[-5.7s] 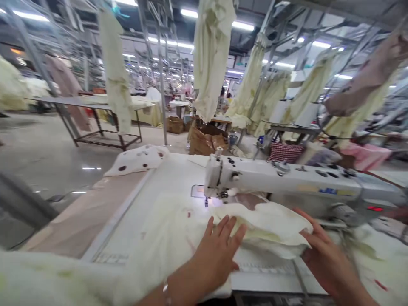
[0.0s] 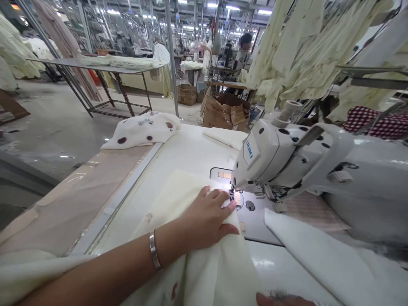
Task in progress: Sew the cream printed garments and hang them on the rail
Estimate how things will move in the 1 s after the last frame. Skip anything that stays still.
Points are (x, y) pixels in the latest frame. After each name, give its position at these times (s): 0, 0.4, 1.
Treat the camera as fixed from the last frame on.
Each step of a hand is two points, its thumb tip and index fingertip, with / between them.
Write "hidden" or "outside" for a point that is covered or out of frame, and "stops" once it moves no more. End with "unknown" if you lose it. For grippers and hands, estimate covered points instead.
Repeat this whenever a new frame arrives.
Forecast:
cream printed garment: (201, 255) (180, 232) (198, 258)
left hand: (238, 228)/(237, 203) (241, 252)/(238, 230) (237, 258)/(234, 218)

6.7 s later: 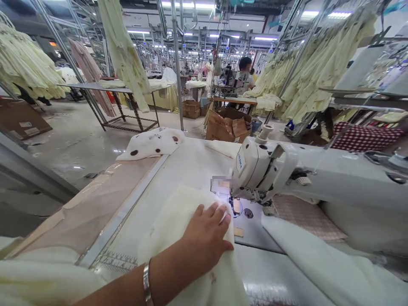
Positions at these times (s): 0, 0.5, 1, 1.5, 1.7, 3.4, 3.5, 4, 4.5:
cream printed garment: (188, 242) (197, 242) (199, 248) (191, 231) (188, 216) hidden hidden hidden (170, 253)
left hand: (234, 240)/(229, 216) (239, 241)/(234, 211) (246, 240)/(234, 228) (240, 295)/(235, 267) (238, 273)/(233, 243) unknown

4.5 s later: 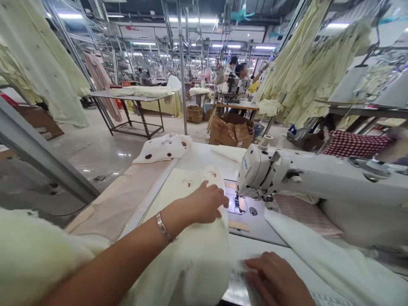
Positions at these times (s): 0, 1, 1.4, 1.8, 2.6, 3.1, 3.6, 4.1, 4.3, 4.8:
cream printed garment: (188, 242) (190, 245) (193, 246) (191, 249) (196, 216) (197, 219) (204, 195) (194, 221) (170, 206) (165, 210)
left hand: (217, 214)/(224, 210) (227, 215)/(226, 218) (229, 216)/(226, 218) (229, 212)/(227, 215) (238, 221)/(240, 208) (233, 223)/(236, 224) (233, 197)/(231, 199) unknown
right hand: (252, 272)/(250, 268) (233, 278)/(218, 268) (237, 261)/(225, 267) (237, 268)/(225, 270) (245, 239)/(238, 239) (248, 243)/(239, 241) (242, 214)/(236, 210) (169, 227)/(163, 210) (197, 191)/(192, 182) (226, 266)/(234, 268)

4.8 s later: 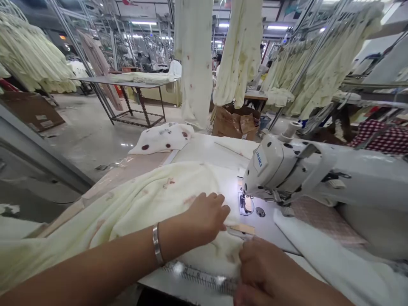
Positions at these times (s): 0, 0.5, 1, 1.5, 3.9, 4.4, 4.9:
cream printed garment: (159, 208) (168, 204) (171, 206) (173, 205) (183, 192) (204, 246) (212, 247)
left hand: (224, 220)/(221, 216) (221, 209)/(220, 213) (227, 227)/(228, 230) (236, 242)/(236, 233) (213, 229)/(221, 205) (234, 226)/(242, 216) (243, 228)/(245, 220)
right hand: (229, 279)/(238, 281) (231, 256)/(228, 237) (254, 234)/(251, 226) (261, 241)/(255, 234) (251, 207)/(262, 210) (252, 246)/(247, 228) (256, 244)/(249, 219)

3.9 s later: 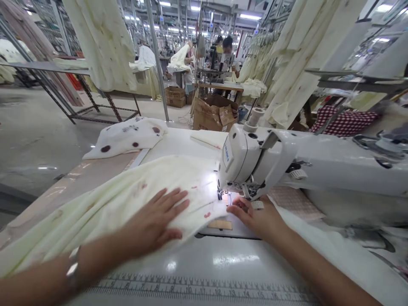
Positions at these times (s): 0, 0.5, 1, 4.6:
cream printed garment: (150, 200) (176, 257) (187, 255) (118, 284)
left hand: (187, 235)/(194, 207) (209, 228)/(217, 215) (219, 228)/(221, 218) (109, 269)/(114, 280)
right hand: (227, 203)/(238, 203) (227, 245)/(222, 226) (233, 240)/(226, 215) unknown

